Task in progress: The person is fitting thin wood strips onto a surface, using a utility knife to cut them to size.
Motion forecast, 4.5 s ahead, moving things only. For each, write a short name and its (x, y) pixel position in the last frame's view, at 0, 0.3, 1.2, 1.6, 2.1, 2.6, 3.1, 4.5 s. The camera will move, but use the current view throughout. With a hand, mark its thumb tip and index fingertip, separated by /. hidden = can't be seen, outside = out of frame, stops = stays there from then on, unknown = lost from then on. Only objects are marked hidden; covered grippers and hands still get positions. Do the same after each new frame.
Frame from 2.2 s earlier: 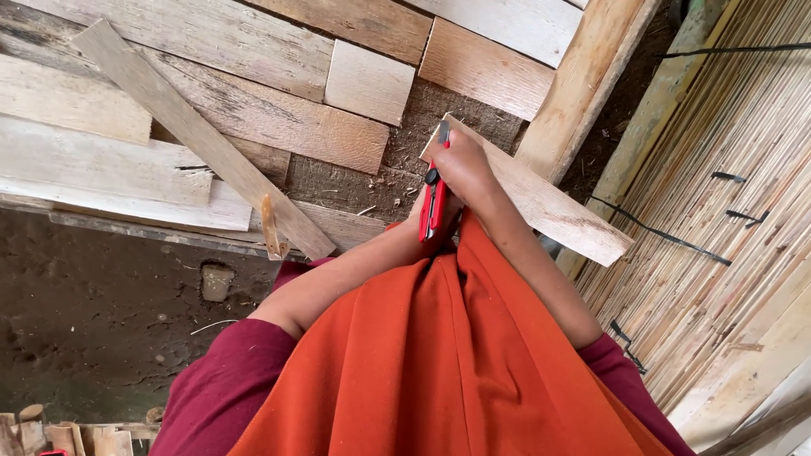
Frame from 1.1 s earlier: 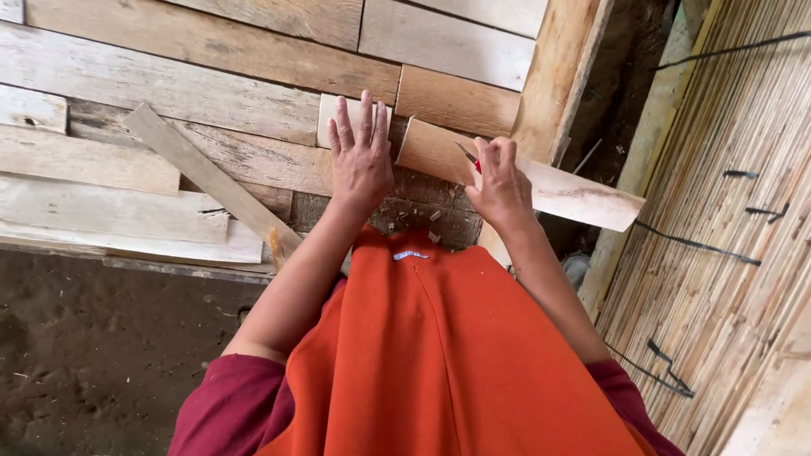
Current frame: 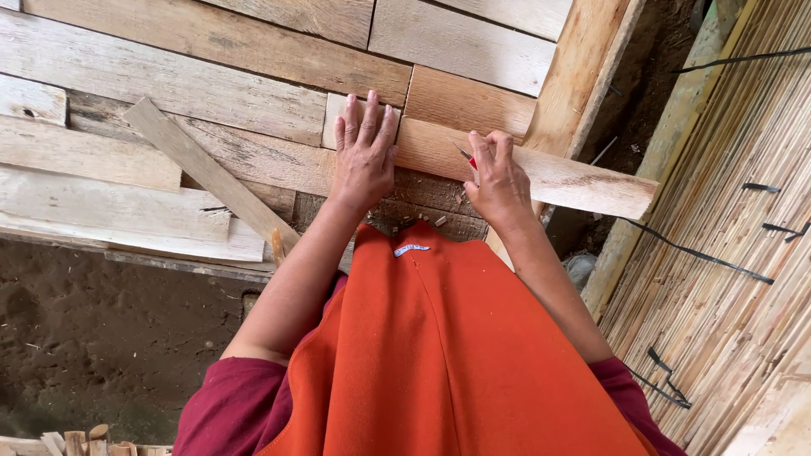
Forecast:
red utility knife: (473, 162) (472, 162) (533, 203) (517, 208) (510, 207) (509, 215) (505, 230) (506, 214)
left hand: (396, 147)/(392, 108) (397, 148)/(395, 108) (492, 179)/(507, 137) (496, 181)/(506, 140) (497, 187)/(504, 143) (492, 184)/(503, 142) (491, 186)/(501, 142) (488, 189)/(507, 147)
right hand: (472, 178)/(475, 133) (472, 178)/(475, 132) (527, 181)/(533, 178) (515, 184)/(521, 181) (509, 184)/(512, 184) (510, 182)/(510, 184) (509, 201)/(507, 203) (508, 184)/(508, 181)

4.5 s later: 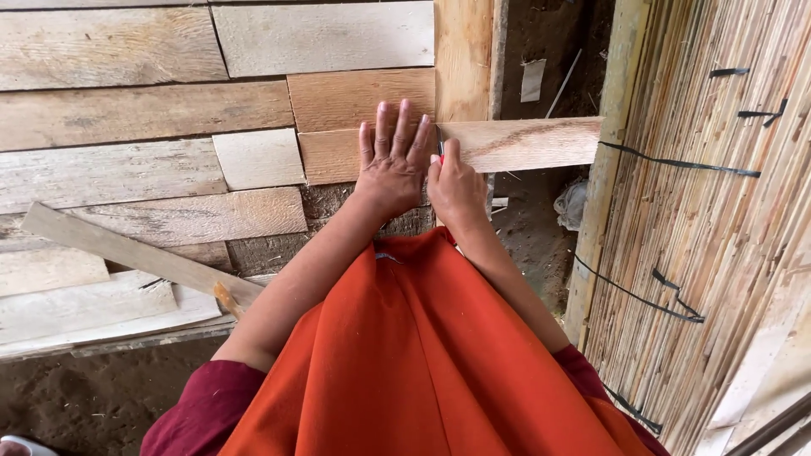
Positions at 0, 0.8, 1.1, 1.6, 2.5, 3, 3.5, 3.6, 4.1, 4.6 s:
red utility knife: (447, 190) (447, 210) (441, 215) (449, 193) (444, 192) (461, 198) (509, 195) (508, 201) (512, 203) (446, 185)
right hand: (437, 158)/(439, 153) (441, 179)/(442, 176) (441, 194)/(441, 194) (442, 169)/(447, 164) (438, 157)/(441, 152) (468, 174)/(469, 173) (514, 165)/(529, 172) (503, 173)/(511, 181) (525, 171)/(531, 177) (440, 149)/(443, 147)

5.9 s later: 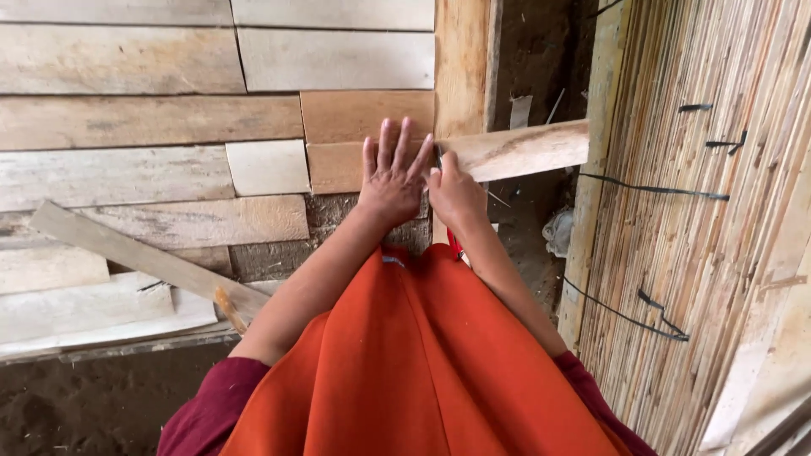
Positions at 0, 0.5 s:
red utility knife: (447, 204) (493, 204)
right hand: (431, 173)/(441, 173) (496, 173)/(513, 174)

